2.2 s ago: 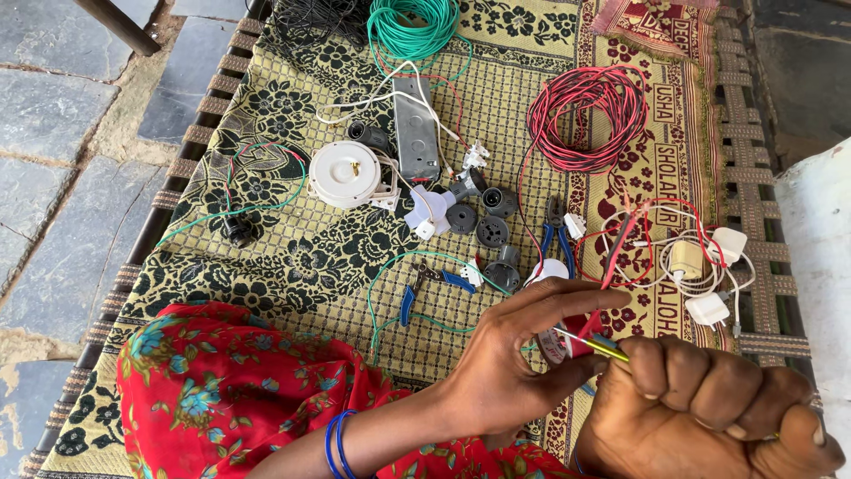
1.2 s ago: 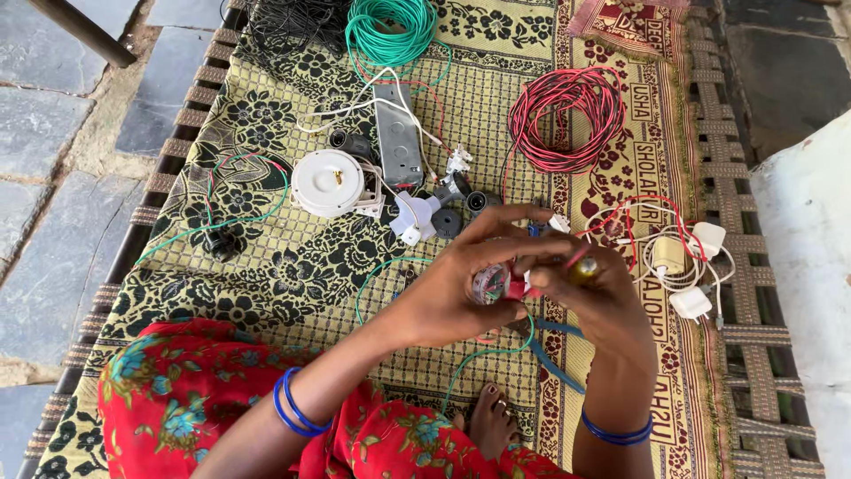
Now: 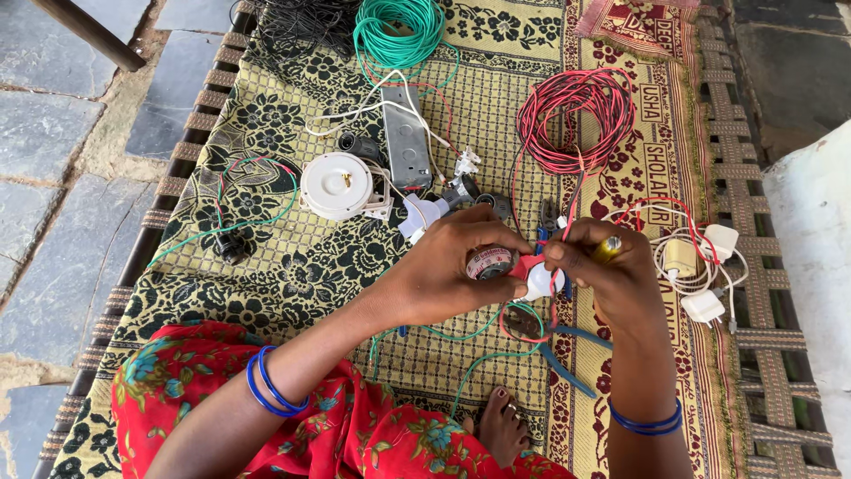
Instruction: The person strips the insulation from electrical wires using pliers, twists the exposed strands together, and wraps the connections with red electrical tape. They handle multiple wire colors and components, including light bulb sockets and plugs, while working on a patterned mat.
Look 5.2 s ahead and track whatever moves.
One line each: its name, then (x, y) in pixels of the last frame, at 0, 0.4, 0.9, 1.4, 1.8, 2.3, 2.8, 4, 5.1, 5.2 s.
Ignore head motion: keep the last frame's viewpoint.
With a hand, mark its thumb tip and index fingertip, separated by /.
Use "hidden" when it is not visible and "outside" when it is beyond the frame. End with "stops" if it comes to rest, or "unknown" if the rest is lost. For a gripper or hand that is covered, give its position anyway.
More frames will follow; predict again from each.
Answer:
red electrical tape roll: (489, 263) (406, 240) (371, 254) (336, 267) stops
yellow tester screwdriver: (606, 249) (767, 220) (631, 227) (618, 232) (634, 251) (680, 254) (690, 269) (695, 300) (695, 286) (699, 281)
red and black twisted wire: (569, 226) (695, 231) (578, 220) (559, 223) (579, 224) (591, 234) (605, 241) (604, 258) (605, 265) (603, 266)
left hand: (518, 292)/(525, 256) (427, 262)/(430, 215) (356, 269)/(350, 242) (541, 223)/(542, 212) (563, 226)/(564, 227) (564, 238)/(568, 238) (579, 246)/(580, 240) (574, 282)/(581, 267) (592, 290)/(597, 292) (590, 302)/(591, 283)
right hand: (557, 253)/(561, 258) (709, 189)/(708, 189) (617, 215)/(604, 201) (585, 224)/(573, 205) (592, 236)/(581, 221) (631, 219)/(624, 214) (635, 228)/(639, 225) (643, 247)/(639, 251) (643, 246)/(640, 243) (647, 241)/(647, 241)

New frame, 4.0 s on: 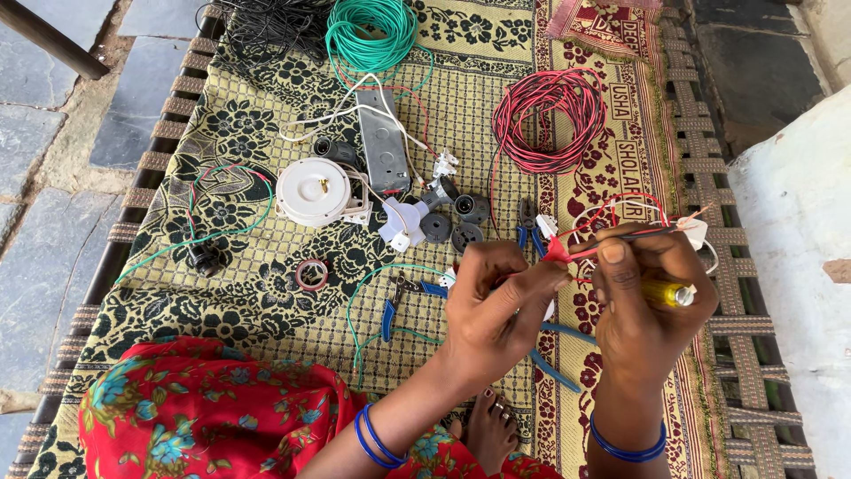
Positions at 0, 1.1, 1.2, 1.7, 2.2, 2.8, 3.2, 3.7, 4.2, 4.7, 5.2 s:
yellow tester screwdriver: (665, 291) (664, 278) (668, 273) (669, 284) (646, 307) (641, 289) (633, 276) (669, 263) (678, 247) (620, 261) (652, 262)
red and black twisted wire: (577, 254) (579, 261) (577, 262) (570, 268) (564, 274) (559, 262) (553, 259) (569, 257) (572, 261) (529, 248) (552, 237)
left hand: (550, 278)/(556, 264) (567, 286)/(572, 288) (566, 298)/(566, 279) (565, 285)/(552, 271) (544, 266)/(524, 291) (544, 279)/(540, 256) (542, 275)/(538, 283) (541, 272)/(536, 298) (530, 271)/(548, 298) (542, 257)/(542, 240) (529, 246)/(538, 251)
right hand: (614, 242)/(610, 246) (614, 241)/(611, 238) (618, 236)/(618, 236) (615, 246)/(627, 250) (596, 262)/(597, 254) (593, 249)/(588, 250) (592, 248)/(589, 233) (637, 235)/(621, 223) (652, 218)/(633, 215) (572, 234)/(566, 223) (611, 222)/(595, 222)

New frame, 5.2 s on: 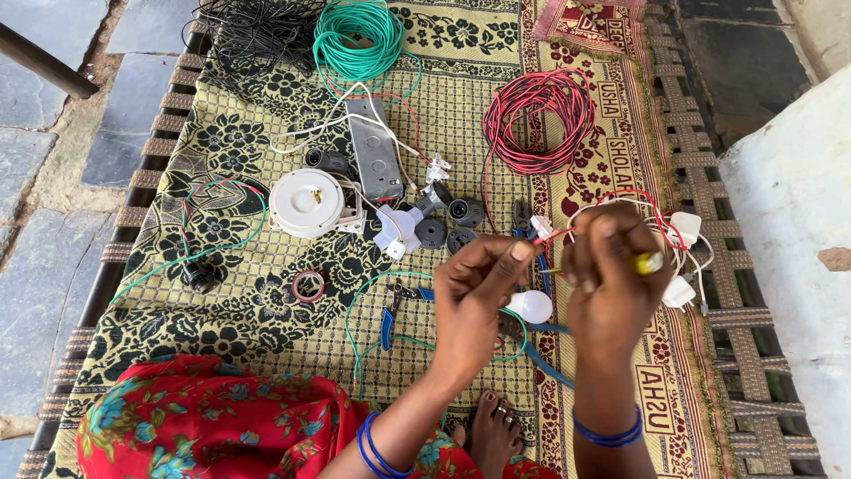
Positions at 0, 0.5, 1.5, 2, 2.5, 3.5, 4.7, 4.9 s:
yellow tester screwdriver: (642, 263) (611, 280) (612, 281) (613, 286) (629, 276) (658, 281) (540, 266) (540, 266)
red and black twisted wire: (543, 241) (532, 244) (537, 251) (537, 257) (542, 262) (535, 265) (400, 193) (263, 167)
left hand: (521, 251)/(530, 256) (523, 258)/(529, 255) (531, 264)/(533, 261) (527, 265)/(529, 259) (539, 275)/(539, 264) (524, 272)/(526, 266) (384, 187)/(391, 190) (233, 108)/(235, 137)
right hand: (600, 224)/(585, 225) (544, 245)/(557, 246) (552, 262)/(561, 247) (549, 265)/(560, 239) (582, 258)/(568, 254) (595, 245)/(592, 238) (565, 258)/(570, 240) (544, 254)/(547, 247)

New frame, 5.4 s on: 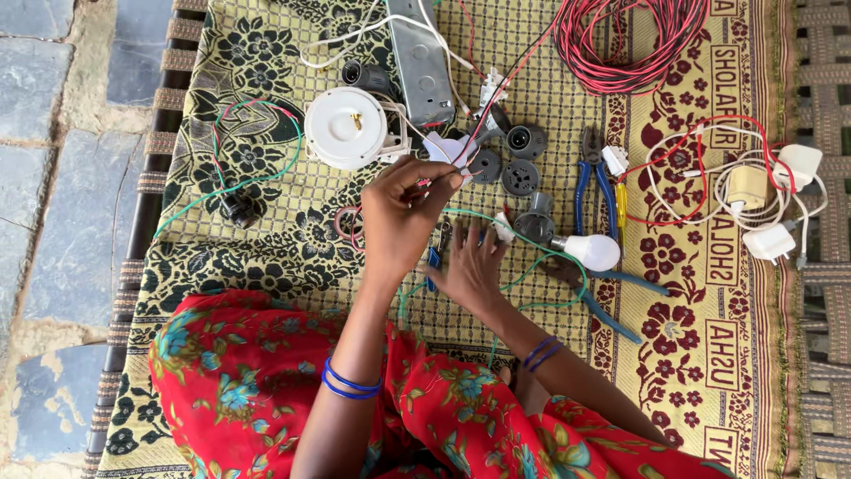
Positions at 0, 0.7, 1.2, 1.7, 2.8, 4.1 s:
red and black twisted wire: (459, 157) (458, 143) (449, 152) (477, 165) (511, 177) (557, 215)
blue-handled wire stripper: (437, 255) (488, 228) (517, 246) (501, 265) (576, 252) (652, 277)
left hand: (456, 177)/(453, 170) (473, 189)/(475, 180) (503, 195)/(503, 187) (495, 174)/(493, 161) (516, 186)/(524, 175) (561, 229)/(562, 221)
right hand: (424, 265)/(461, 220) (504, 207)/(487, 197) (555, 210)/(482, 196) (502, 290)/(447, 221) (543, 255)/(540, 222) (588, 259)/(618, 219)

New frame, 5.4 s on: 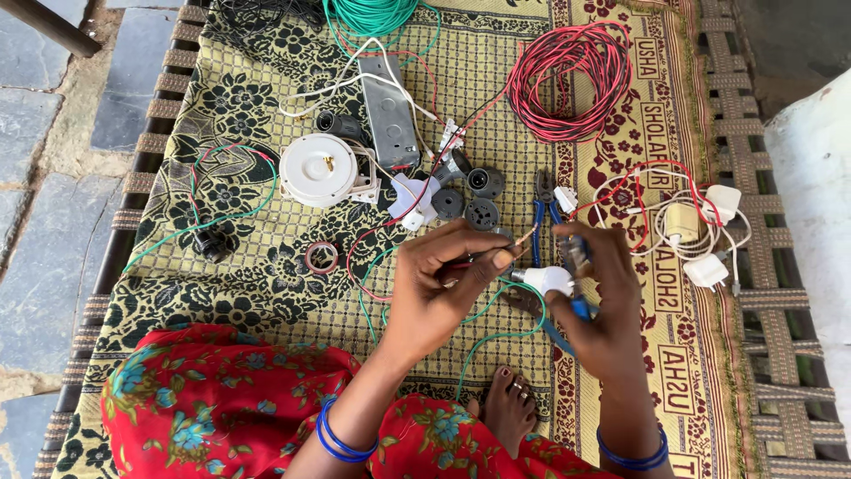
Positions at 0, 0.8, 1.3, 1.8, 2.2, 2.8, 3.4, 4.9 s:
red and black twisted wire: (508, 247) (520, 262) (537, 261) (510, 280) (516, 253) (527, 263) (531, 262) (535, 264)
blue-handled wire stripper: (574, 269) (560, 279) (560, 286) (742, 257) (578, 267) (574, 274) (582, 278) (574, 279)
left hand: (503, 257)/(509, 246) (503, 270)/(519, 252) (527, 274)/(541, 266) (503, 272)/(519, 273) (512, 258)/(522, 248) (522, 272)/(529, 254) stops
right hand: (554, 296)/(567, 234) (555, 294)/(566, 253) (527, 318)/(542, 262) (727, 264)/(707, 219) (564, 298)/(578, 234) (566, 294)/(578, 231) (567, 296)/(577, 262) (568, 295)/(578, 249)

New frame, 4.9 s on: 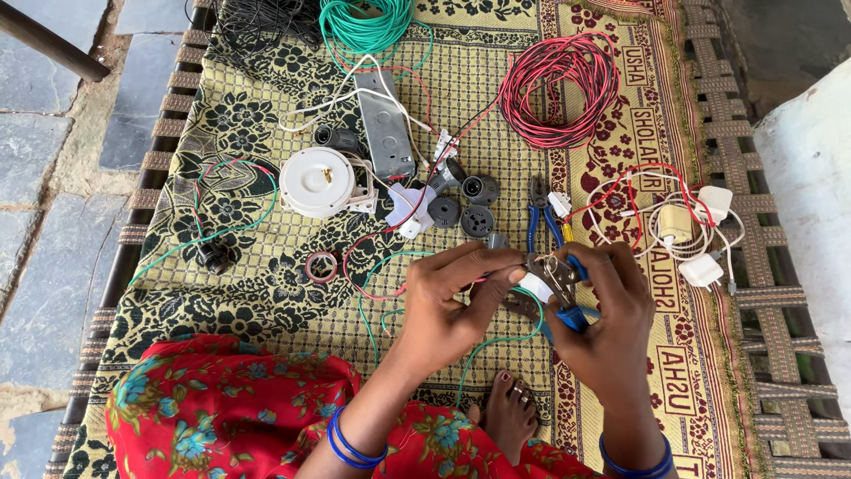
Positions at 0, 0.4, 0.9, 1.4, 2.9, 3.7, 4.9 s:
red and black twisted wire: (520, 267) (524, 258) (536, 251) (492, 231) (516, 228) (515, 239) (518, 250)
blue-handled wire stripper: (560, 281) (552, 284) (574, 262) (788, 250) (556, 252) (547, 263) (547, 269)
left hand: (512, 272)/(520, 258) (515, 264)/(527, 254) (534, 253)/(544, 242) (490, 233)/(500, 230) (513, 238)/(513, 228) (506, 248)/(514, 232) (515, 254)/(518, 239)
right hand: (555, 297)/(562, 252) (526, 313)/(534, 265) (552, 259)/(585, 239) (795, 261)/(792, 221) (553, 280)/(562, 227) (542, 286)/(555, 222) (545, 279)/(553, 248)

